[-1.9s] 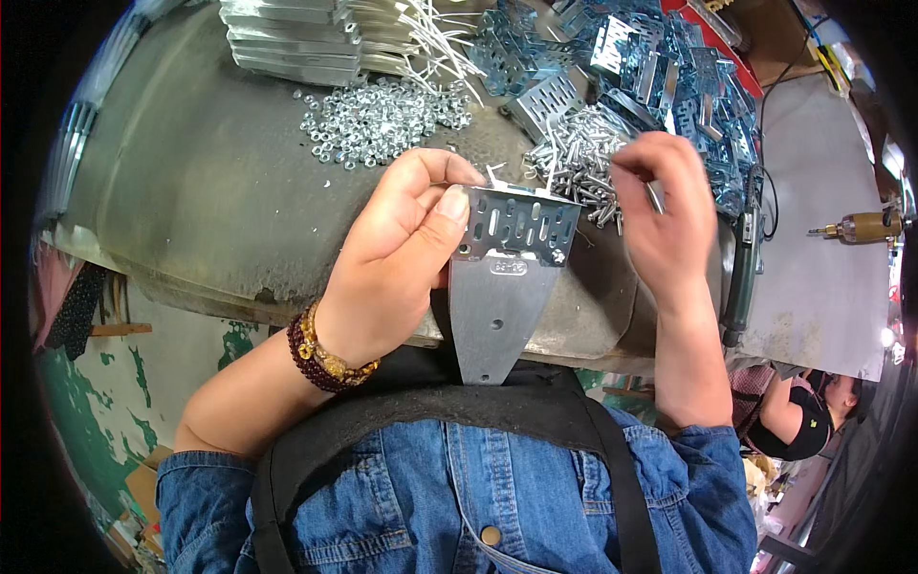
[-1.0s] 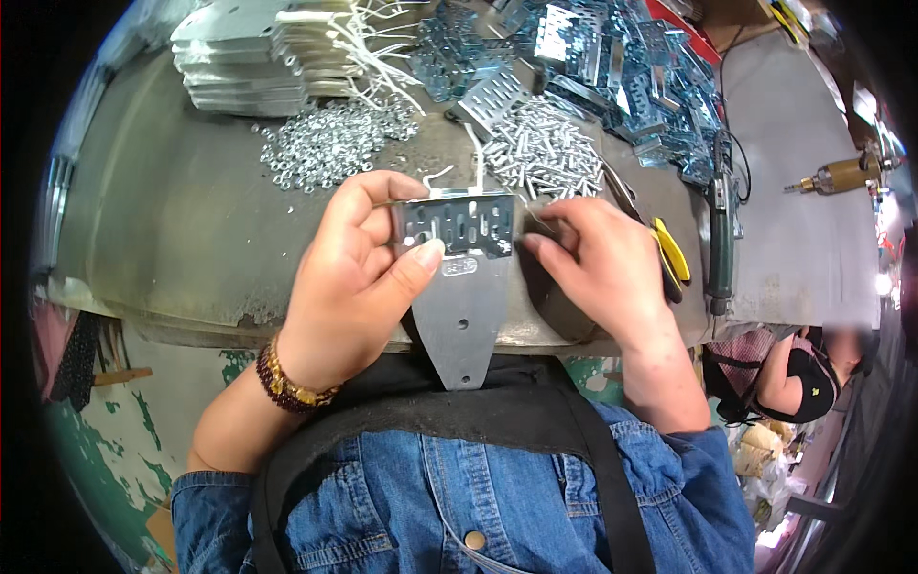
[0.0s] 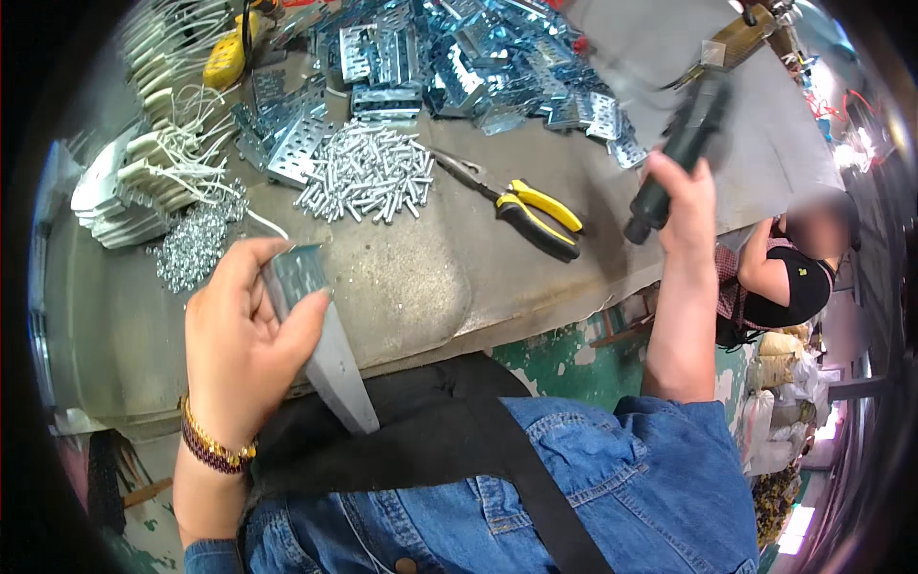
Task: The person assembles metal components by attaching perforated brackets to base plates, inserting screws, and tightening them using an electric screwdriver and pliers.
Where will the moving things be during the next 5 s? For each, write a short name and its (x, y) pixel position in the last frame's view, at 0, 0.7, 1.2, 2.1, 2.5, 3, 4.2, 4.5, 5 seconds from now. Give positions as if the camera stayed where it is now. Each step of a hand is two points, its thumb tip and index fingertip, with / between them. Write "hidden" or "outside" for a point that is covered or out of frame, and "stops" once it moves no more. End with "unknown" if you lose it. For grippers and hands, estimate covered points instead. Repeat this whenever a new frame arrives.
metal base plate with attached bracket: (321, 333) (335, 321) (353, 322) (333, 338) (332, 337) (328, 330) (331, 328) (331, 323) (334, 340)
green electric screwdriver: (686, 143) (506, 227) (490, 240) (480, 247) (481, 247) (492, 250) (495, 252) (500, 245) (491, 245)
left hand: (310, 298)/(284, 254) (359, 321)/(321, 248) (229, 292)/(196, 254) (297, 330)/(295, 318) (300, 335)/(292, 326) (303, 329)/(291, 321) (226, 203)/(213, 224) (333, 336)/(308, 220) (366, 372)/(315, 245)
right hand: (652, 158)/(662, 134) (598, 191)/(564, 140) (590, 222)/(547, 157) (576, 233)/(541, 166) (584, 230)/(548, 167) (600, 221)/(571, 188) (584, 258)/(563, 171) (577, 246)/(560, 170) (549, 231)/(534, 172)

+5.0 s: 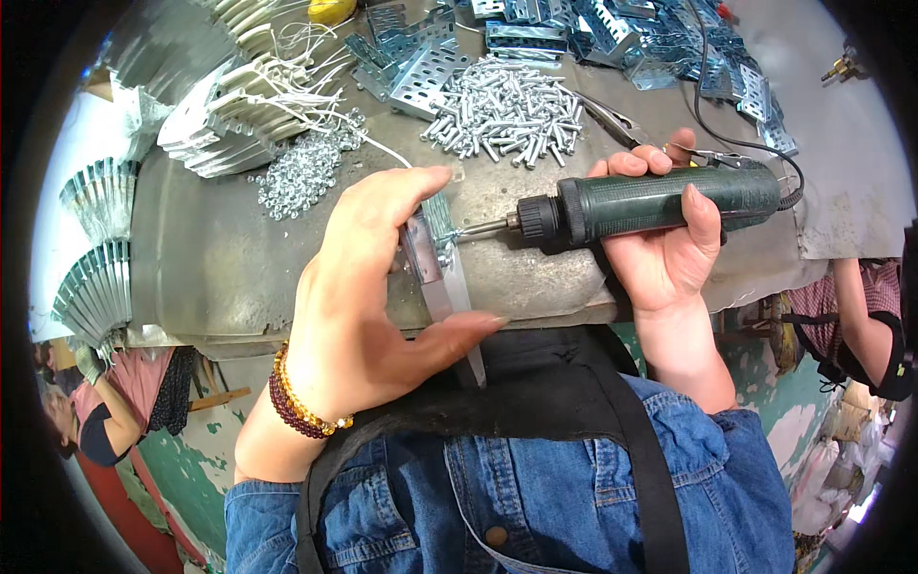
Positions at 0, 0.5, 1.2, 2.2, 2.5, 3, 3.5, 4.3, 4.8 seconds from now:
metal base plate with attached bracket: (445, 281) (438, 280) (482, 280) (517, 255) (512, 256) (503, 257) (456, 262) (458, 273) (453, 255)
green electric screwdriver: (638, 205) (635, 201) (627, 205) (651, 190) (647, 186) (635, 189) (633, 199) (637, 200) (628, 197)
yellow and black pliers: (620, 128) (620, 128) (620, 128) (620, 128) (620, 128) (620, 128) (620, 128) (659, 151) (264, 5)
small silver nut: hidden hidden hidden (565, 214) (560, 212) (534, 210) hidden hidden hidden
left hand: (473, 321)/(437, 173) (460, 325)/(421, 177) (325, 183)/(321, 185) (433, 250)/(415, 236) (414, 249)/(408, 241) (414, 242)/(418, 232) (359, 173)/(344, 154) (630, 127)/(632, 107) (226, 25)/outside
right hand: (701, 203)/(688, 133) (698, 198)/(685, 133) (700, 192)/(674, 130) (712, 183)/(690, 129) (706, 184)/(682, 120) (701, 180)/(683, 133) (685, 185)/(665, 126) (669, 183)/(656, 126) (678, 178)/(659, 127)

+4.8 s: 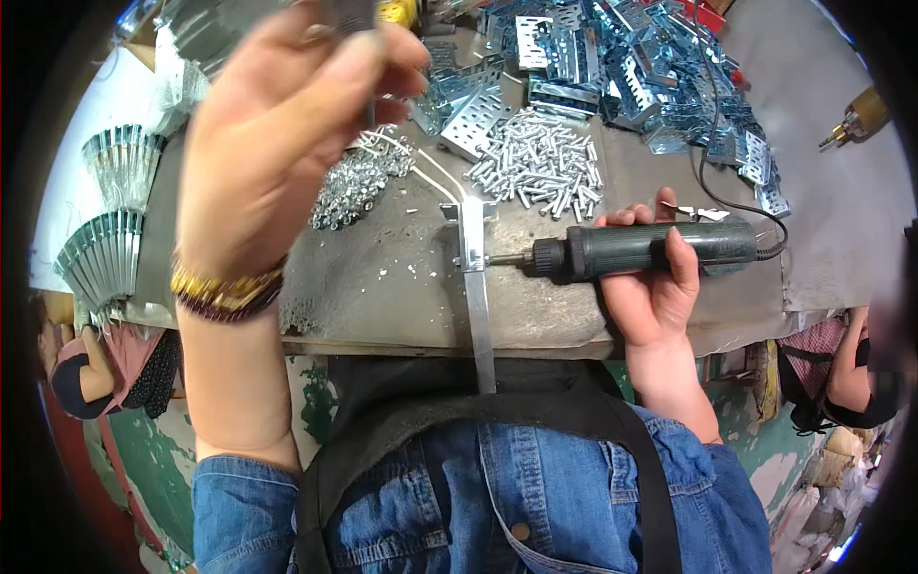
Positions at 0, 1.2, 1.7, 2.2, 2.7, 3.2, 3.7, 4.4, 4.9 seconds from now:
metal base plate with attached bracket: (476, 287) (517, 302) (482, 290) (457, 293) (461, 278) (458, 276) (448, 276) (479, 265) (486, 269)
green electric screwdriver: (634, 250) (629, 249) (635, 248) (636, 245) (651, 253) (652, 231) (652, 223) (642, 229) (648, 242)
yellow and black pliers: (373, 29) (345, 193) (367, 231) (349, 217) (306, 201) (325, 203) (316, 189) (355, 193) (337, 213)
left hand: (342, 36)/(383, 4) (425, 166)/(403, 92) (422, 171)/(393, 90) (387, 168)/(368, 100) (312, 136)/(298, 39) (274, 116)/outside (385, 105)/(344, 3) (393, 122)/(347, 15) (392, 184)/(352, 31)
right hand: (678, 237)/(666, 191) (693, 239)/(679, 192) (687, 238)/(676, 192) (677, 242)/(676, 201) (734, 319)/(761, 209) (731, 253)/(725, 176) (722, 234)/(710, 168) (714, 241)/(703, 180) (711, 271)/(709, 191)

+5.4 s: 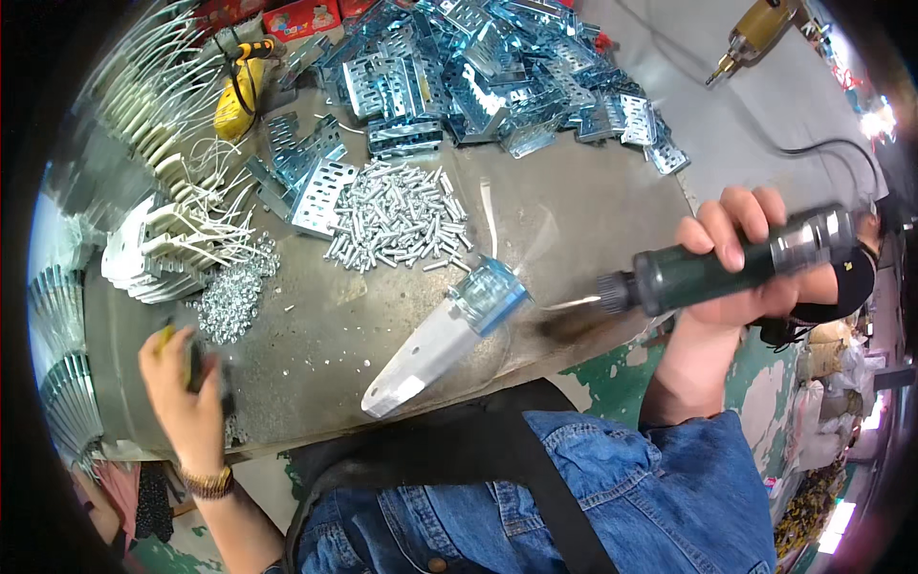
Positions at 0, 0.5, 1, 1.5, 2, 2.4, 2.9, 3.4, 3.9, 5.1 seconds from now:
metal base plate with attached bracket: (448, 333) (491, 367) (122, 456) (107, 371) (95, 361) (98, 386) stops
green electric screwdriver: (717, 268) (657, 165) stops
perforated metal bracket: hidden hidden hidden (497, 240) (512, 255) (459, 289) (435, 341) (380, 370) (375, 343) (312, 338)
metal base plate with white wires: hidden hidden hidden hidden hidden (152, 255) (152, 291) (243, 368) (283, 355) (330, 398)
left hand: (201, 363)/(184, 333) (481, 413)/(477, 316) (102, 475)/(105, 416) (116, 376)/(96, 377) (103, 371)/(85, 371) (152, 259)/(128, 225) (210, 312)/(102, 255) (177, 319)/(178, 260) (311, 358)/(241, 352) (228, 337)/(344, 305)
right hand: (794, 303)/(787, 217) (592, 93)/(603, 68) (644, 70)/(641, 66) (530, 237)/(531, 239) (550, 260)/(525, 221) (496, 316)/(498, 304) (466, 357)/(471, 341) (390, 396)/(370, 371) (374, 371)/(372, 368) (424, 318)/(405, 311)

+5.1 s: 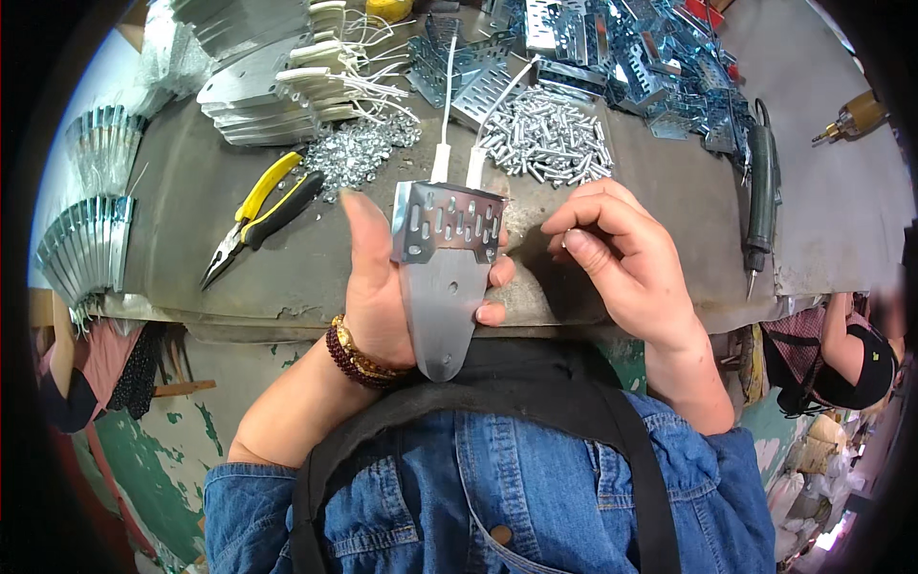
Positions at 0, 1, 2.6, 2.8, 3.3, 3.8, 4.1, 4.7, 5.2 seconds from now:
yellow and black pliers: (258, 218) (258, 218) (311, 290) (319, 283) (319, 284) (291, 242) (299, 227) stops
perforated metal bracket: (449, 222) (468, 213) (243, 306) (245, 303) (241, 306) (221, 312) (224, 299) (347, 210) (408, 204)
metal base plate with white wires: (445, 294) (463, 293) (276, 362) (279, 362) (276, 364) (258, 374) (263, 369) (362, 305) (406, 310)
silver screw: (565, 243) (523, 237) (271, 305) (267, 306) (259, 308) (251, 309) (260, 307) hidden hidden
left hand: (341, 193)/(497, 200) (359, 199)/(508, 219) (225, 330)/(269, 308) (228, 329)/(270, 307) (227, 332)/(268, 313) (201, 346)/(253, 318) (205, 328)/(258, 297) (332, 237)/(372, 230) (382, 227)/(439, 239)
right hand: (570, 242)/(557, 228) (537, 267)/(534, 247) (368, 297)/(288, 278) (379, 310)/(309, 294) (382, 308)/(308, 297) (328, 280)/(275, 237) (291, 311)/(251, 288) (418, 262)/(398, 238) (482, 284)/(475, 257)

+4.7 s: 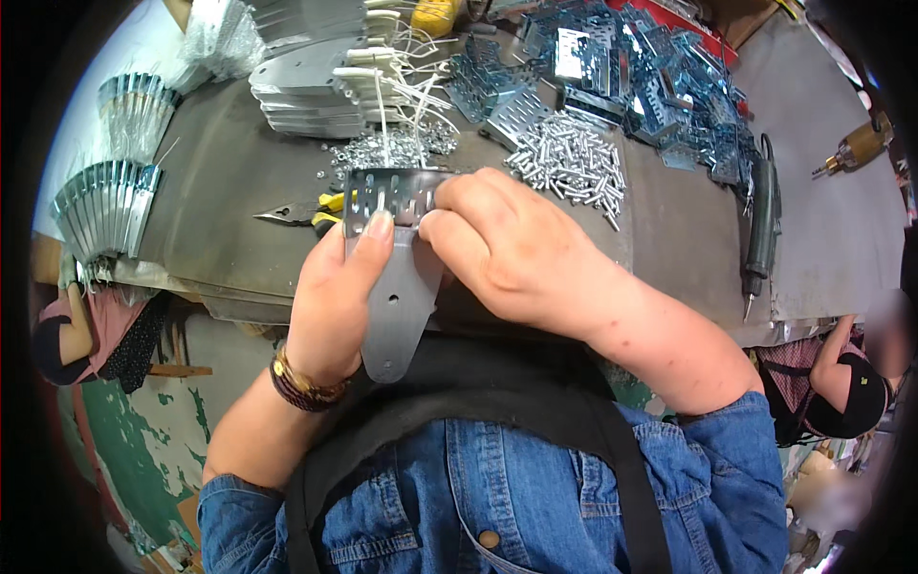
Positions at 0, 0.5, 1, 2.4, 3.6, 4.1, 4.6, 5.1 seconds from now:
perforated metal bracket: (397, 198) (458, 197) (487, 210) (511, 277) (511, 240) (516, 229) (506, 231) (510, 236)
metal base plate with white wires: (399, 287) (443, 293) (479, 285) (521, 333) (515, 308) (516, 298) (503, 316) (501, 325)
silver screw: hidden hidden (573, 247) (565, 294) (557, 250) (552, 252) hidden hidden
silver screw: hidden hidden hidden hidden hidden (610, 218) (484, 259) (485, 264)
left hand: (381, 221)/(416, 220) (432, 215)/(477, 234) (434, 226)/(473, 217) (472, 326)/(480, 299) (479, 278)/(494, 262) (484, 246)/(486, 213) (483, 285)/(483, 198) (486, 285)/(488, 204)
right hand: (456, 253)/(442, 228) (515, 273)/(515, 247) (598, 255)/(602, 226) (574, 306)/(583, 299) (568, 265)/(573, 233) (622, 225)/(621, 205) (502, 271)/(499, 257) (504, 281)/(496, 267)

